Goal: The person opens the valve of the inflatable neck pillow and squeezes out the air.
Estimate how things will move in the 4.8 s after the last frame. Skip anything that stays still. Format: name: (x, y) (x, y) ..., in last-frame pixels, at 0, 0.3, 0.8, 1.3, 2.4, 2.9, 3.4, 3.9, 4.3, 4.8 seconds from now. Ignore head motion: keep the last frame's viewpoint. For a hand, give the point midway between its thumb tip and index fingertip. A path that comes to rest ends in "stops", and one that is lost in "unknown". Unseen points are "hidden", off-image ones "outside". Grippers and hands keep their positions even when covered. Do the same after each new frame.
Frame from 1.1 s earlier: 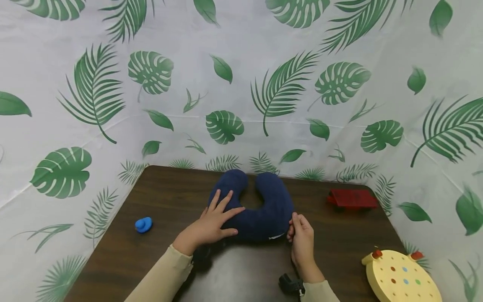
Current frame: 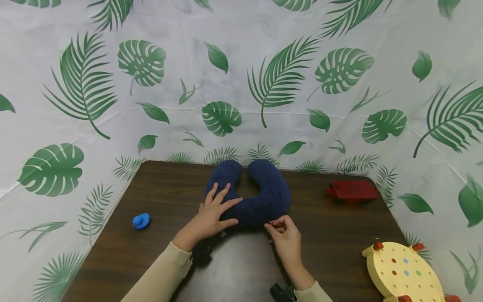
left hand: (242, 210) (236, 208) (232, 206) (230, 204) (229, 203) (241, 217) (240, 211) stops
right hand: (270, 225) (272, 223) (267, 224) (238, 227) (255, 212) (257, 216) (256, 212) (254, 211) (251, 215) (251, 216)

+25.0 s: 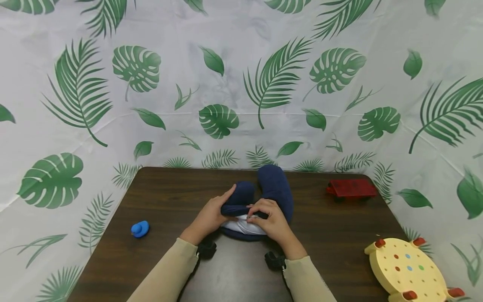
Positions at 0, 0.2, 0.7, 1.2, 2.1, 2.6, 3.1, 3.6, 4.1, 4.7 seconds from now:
left hand: (238, 202) (239, 204) (236, 219) (242, 209) (247, 214) stops

